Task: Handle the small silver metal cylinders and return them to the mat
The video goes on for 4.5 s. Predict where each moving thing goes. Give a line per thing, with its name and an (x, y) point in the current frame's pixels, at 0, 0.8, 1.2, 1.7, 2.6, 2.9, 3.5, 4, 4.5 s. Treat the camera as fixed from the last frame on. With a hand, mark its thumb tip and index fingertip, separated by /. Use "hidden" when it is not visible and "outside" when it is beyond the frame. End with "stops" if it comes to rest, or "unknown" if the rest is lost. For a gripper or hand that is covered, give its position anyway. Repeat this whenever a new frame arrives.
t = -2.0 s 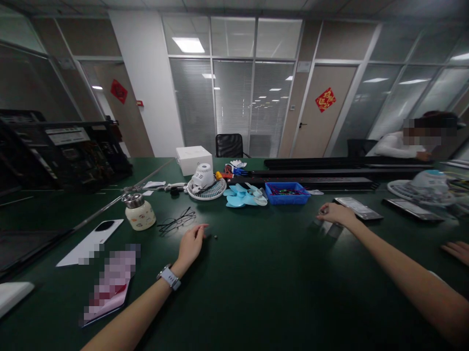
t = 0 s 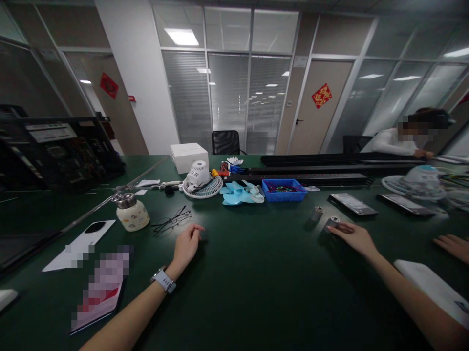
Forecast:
silver metal cylinder: hidden (237, 233) (234, 233) (303, 222) (330, 223) stops
tiny dark screw: hidden hidden (221, 236) (219, 237) (218, 235) (241, 228) (333, 215) (332, 216) hidden
left hand: (197, 230)/(203, 230) (236, 228)/(239, 226) (220, 236)/(220, 233) (207, 228)/(210, 224) (203, 229)/(209, 228) stops

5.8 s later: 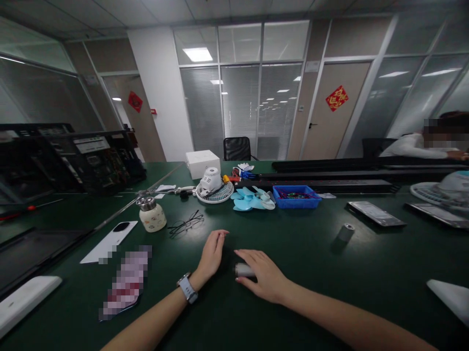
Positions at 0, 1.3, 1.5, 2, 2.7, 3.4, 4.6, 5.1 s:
silver metal cylinder: (346, 232) (346, 232) (346, 232) (346, 232) (346, 232) (346, 232) (329, 234) (246, 240)
silver metal cylinder: (244, 270) (249, 246) (251, 245) (331, 219) stops
tiny dark screw: hidden (230, 245) (228, 245) (227, 247) (222, 248) (334, 212) hidden hidden
left hand: (225, 237)/(230, 235) (231, 243)/(232, 243) (227, 246)/(229, 243) (221, 237)/(224, 237) (212, 239)/(214, 249) (213, 240)/(215, 250) (217, 240)/(219, 251) (243, 237)/(246, 232)
right hand: (240, 284)/(236, 256) (243, 254)/(245, 244) (249, 252)/(250, 242) (326, 219)/(329, 214) (221, 251)/(222, 245) (338, 212)/(335, 209) (322, 233)/(324, 227) (240, 248)/(239, 237)

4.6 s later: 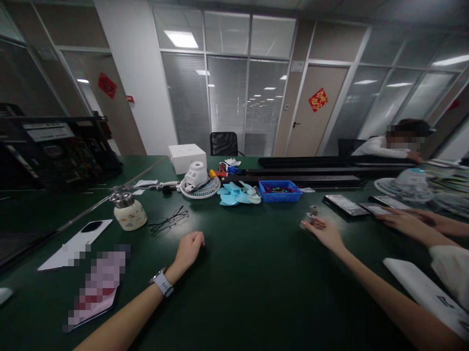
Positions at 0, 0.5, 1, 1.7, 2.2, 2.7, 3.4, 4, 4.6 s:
silver metal cylinder: (307, 223) (232, 233) (228, 232) (319, 219) (328, 218) stops
silver metal cylinder: (312, 211) (312, 211) (312, 211) (312, 211) (312, 211) (312, 211) (312, 211) (307, 210) (239, 226)
tiny dark screw: hidden hidden (214, 224) (213, 235) (208, 236) (288, 211) (328, 213) hidden hidden
left hand: (202, 234)/(204, 245) (228, 230)/(231, 225) (214, 226)/(215, 226) (211, 236)/(211, 234) (196, 224)/(199, 235) (195, 230)/(196, 241) (198, 231)/(199, 243) (203, 229)/(202, 242) (236, 221)/(238, 222)
right hand: (301, 223)/(303, 217) (225, 241)/(224, 231) (225, 242)/(226, 230) (312, 222)/(318, 219) (221, 243)/(223, 229) (289, 214)/(285, 213) (332, 214)/(332, 214) (300, 212)/(300, 205) (232, 233)/(232, 220)

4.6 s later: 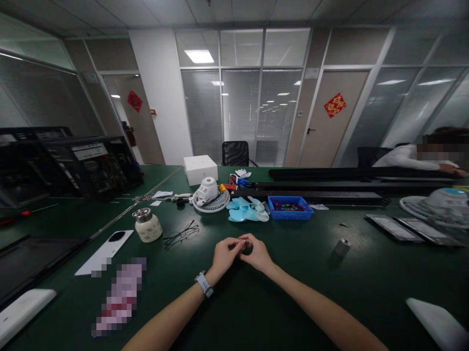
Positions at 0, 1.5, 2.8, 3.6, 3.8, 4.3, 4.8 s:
silver metal cylinder: (341, 248) (341, 248) (341, 248) (309, 249) (255, 247) (242, 249) (240, 247)
silver metal cylinder: (247, 248) hidden (323, 234) stops
tiny dark screw: hidden (224, 251) (325, 227) hidden hidden hidden hidden
left hand: (244, 243)/(246, 243) (215, 237)/(219, 238) (213, 237)/(215, 240) (222, 240)/(223, 239) (237, 251)/(237, 239) (239, 242)/(242, 242) (229, 249)/(229, 247)
right hand: (240, 254)/(240, 241) (295, 231)/(293, 221) (327, 227)/(324, 227) (306, 253)/(310, 244) (255, 256)/(254, 244) (239, 257)/(238, 245) (240, 257)/(240, 245)

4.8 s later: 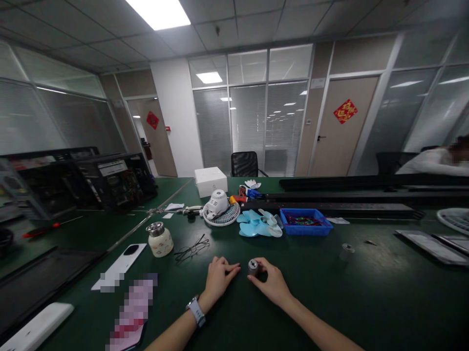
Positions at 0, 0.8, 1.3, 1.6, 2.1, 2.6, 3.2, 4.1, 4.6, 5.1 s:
silver metal cylinder: (253, 267) (369, 275) (369, 275) (369, 275) (369, 275) (374, 276) (259, 268) (252, 269) (362, 273) (365, 275)
tiny dark screw: (240, 266) (238, 268) (236, 266) (342, 256) (372, 265) hidden hidden (242, 268) stops
left hand: (240, 268)/(240, 265) (220, 254)/(225, 254) (221, 257)/(226, 257) (223, 257)/(227, 258) (221, 259)/(227, 257) (222, 259)/(228, 258) (241, 267)/(242, 258) (240, 271)/(240, 267) (223, 262)/(231, 263) (222, 265)/(226, 274)
right hand: (253, 278)/(253, 264) (311, 275)/(313, 258) (237, 270)/(237, 268) (342, 262)/(340, 258) (375, 266)/(375, 264) (368, 276)/(373, 265) (257, 278)/(254, 263) (249, 278)/(249, 263) (351, 274)/(356, 267) (259, 277)/(257, 261)

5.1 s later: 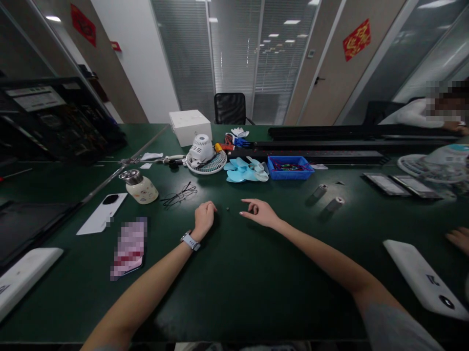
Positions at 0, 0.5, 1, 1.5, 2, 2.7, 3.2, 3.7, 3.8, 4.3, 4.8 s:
silver metal cylinder: (320, 191) (320, 191) (320, 191) (320, 191) (320, 191) (262, 195) (242, 209) (237, 209) (247, 209) (335, 217) (337, 219)
tiny dark screw: (228, 209) (225, 210) (337, 194) (341, 197) hidden hidden hidden hidden hidden hidden hidden
left hand: (211, 206)/(215, 212) (213, 206)/(213, 214) (214, 207)/(216, 214) (214, 208)/(216, 215) (214, 208)/(217, 215) (219, 207)/(223, 210) (239, 207)/(239, 206) (224, 213)/(224, 209) (225, 213)/(224, 209) (209, 213)/(213, 212) (201, 218)/(199, 231)
right hand: (245, 213)/(244, 201) (226, 212)/(226, 209) (338, 193)/(339, 191) (342, 199)/(343, 198) (334, 193)/(347, 182) (259, 204)/(257, 194) (234, 217)/(235, 208) (234, 217)/(235, 207) (244, 217)/(245, 207) (328, 219)/(341, 207) (221, 216)/(223, 210)

